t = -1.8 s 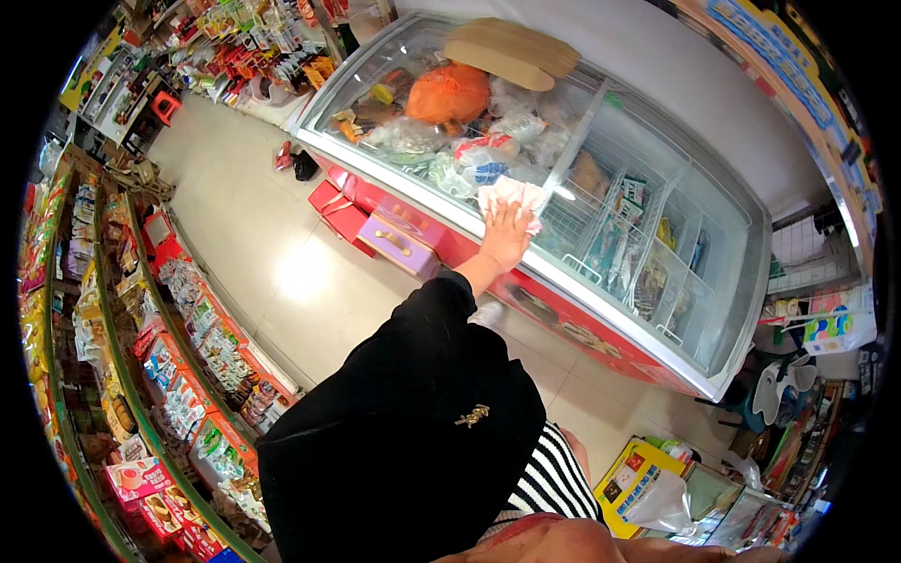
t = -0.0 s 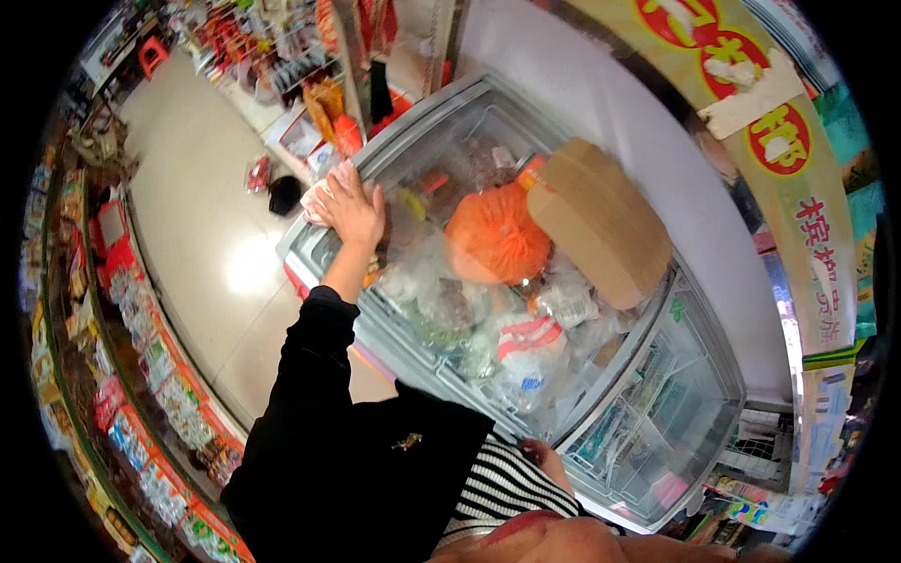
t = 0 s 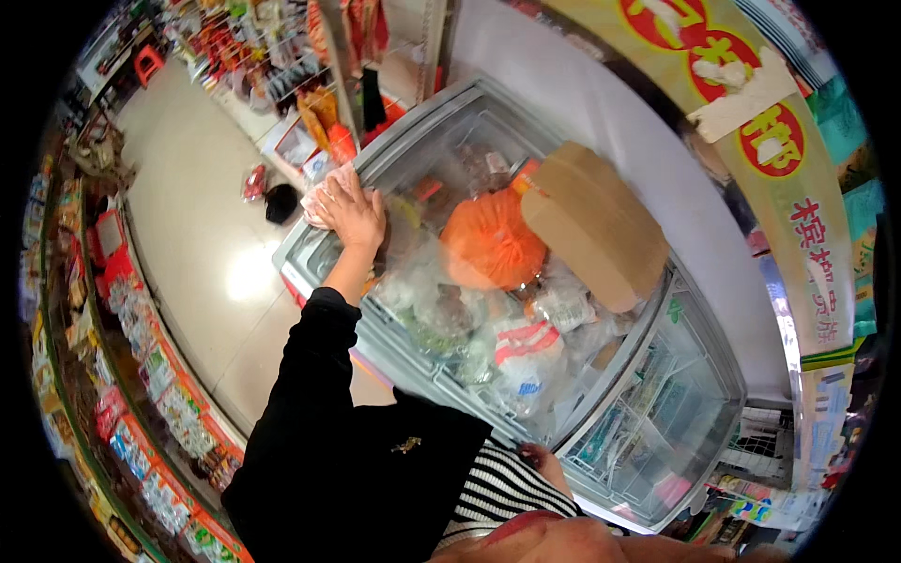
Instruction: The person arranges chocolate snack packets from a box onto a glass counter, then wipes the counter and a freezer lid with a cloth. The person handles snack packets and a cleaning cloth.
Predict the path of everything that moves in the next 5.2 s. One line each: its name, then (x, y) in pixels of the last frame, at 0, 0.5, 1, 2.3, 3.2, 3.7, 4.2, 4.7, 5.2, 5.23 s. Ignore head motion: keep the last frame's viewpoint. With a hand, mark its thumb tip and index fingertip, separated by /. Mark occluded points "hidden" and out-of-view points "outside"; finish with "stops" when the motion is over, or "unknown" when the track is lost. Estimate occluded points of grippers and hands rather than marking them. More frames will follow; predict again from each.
pink cleaning cloth: (331, 196) (465, 101) (489, 190) (618, 265) (629, 270) (552, 430) (419, 172) (598, 351) (379, 221) (373, 213)
flattened brown cardboard: (594, 222) (594, 222) (598, 227) (580, 400) (636, 493) (669, 457) (672, 450) (666, 432) (615, 286) (608, 277)
left hand: (372, 194)/(351, 172) (491, 117)/(484, 94) (502, 228)/(515, 198) (614, 295)/(635, 275) (641, 292)/(641, 276) (533, 454)/(565, 443) (441, 196)/(439, 167) (580, 387)/(604, 372) (391, 249)/(389, 217) (388, 243)/(383, 211)
right hand: (520, 457)/(522, 449) (517, 443)/(514, 444) (651, 284)/(632, 285) (600, 474)/(589, 463) (580, 556)/(577, 535) (617, 519)/(612, 506) (627, 507)/(619, 504) (613, 498)/(619, 493) (647, 353)/(637, 342) (641, 339)/(635, 326)

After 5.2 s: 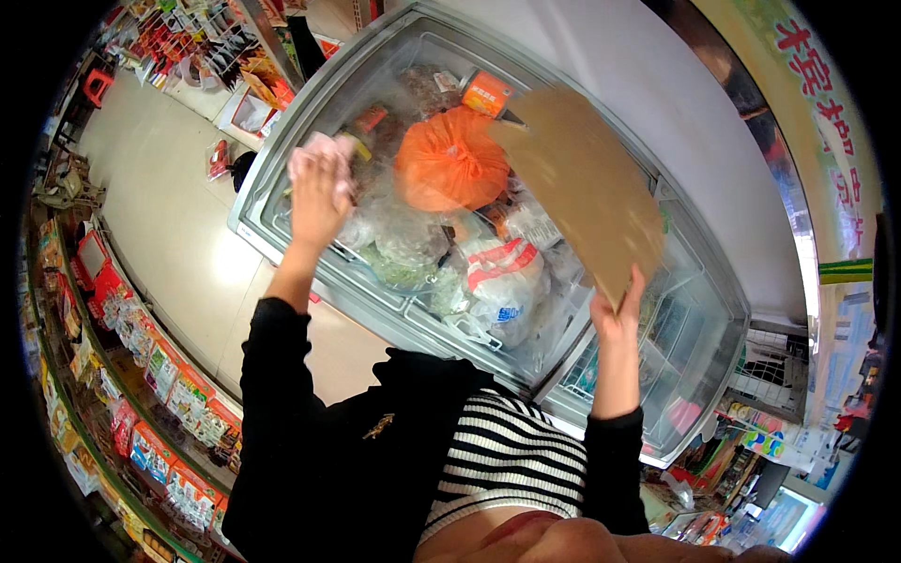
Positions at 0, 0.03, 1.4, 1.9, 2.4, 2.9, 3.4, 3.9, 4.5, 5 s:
pink cleaning cloth: (322, 162) (315, 156) (382, 223) (376, 269) (530, 357) (472, 341) (256, 209) (379, 266) (448, 194) (587, 332)
flattened brown cardboard: (584, 186) (575, 176) (470, 80) stops
left hand: (340, 188)/(331, 156) (337, 183)/(325, 152) (391, 249)/(393, 220) (397, 294)/(391, 262) (509, 388)/(525, 386) (463, 359)/(477, 353) (265, 199)/(256, 206) (397, 287)/(388, 262) (473, 216)/(464, 182) (567, 357)/(585, 340)
right hand: (637, 262)/(625, 251) (627, 247)/(620, 234) (608, 412)/(605, 401) (591, 427)/(587, 418) (584, 419)/(579, 409) (577, 404)/(571, 394) (551, 378)/(544, 370) (542, 368)/(536, 359) (546, 400)/(541, 391) (551, 446)/(548, 436)

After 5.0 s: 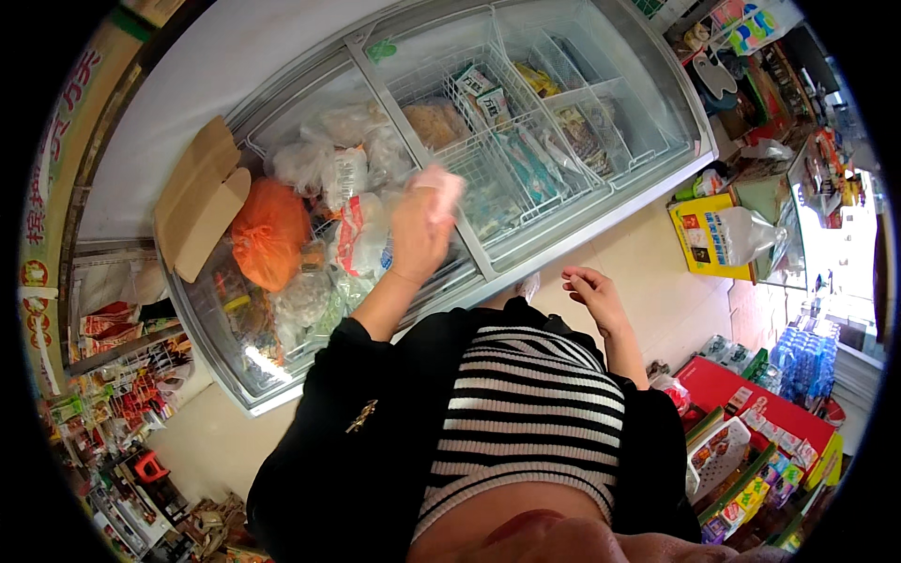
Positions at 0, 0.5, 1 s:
pink cleaning cloth: (436, 191) (410, 115) (356, 51)
left hand: (453, 223)/(444, 196) (422, 135)/(422, 111) (360, 54)/(350, 36)
right hand: (572, 278)/(563, 273) (594, 278)/(587, 272) (584, 271)/(578, 268)

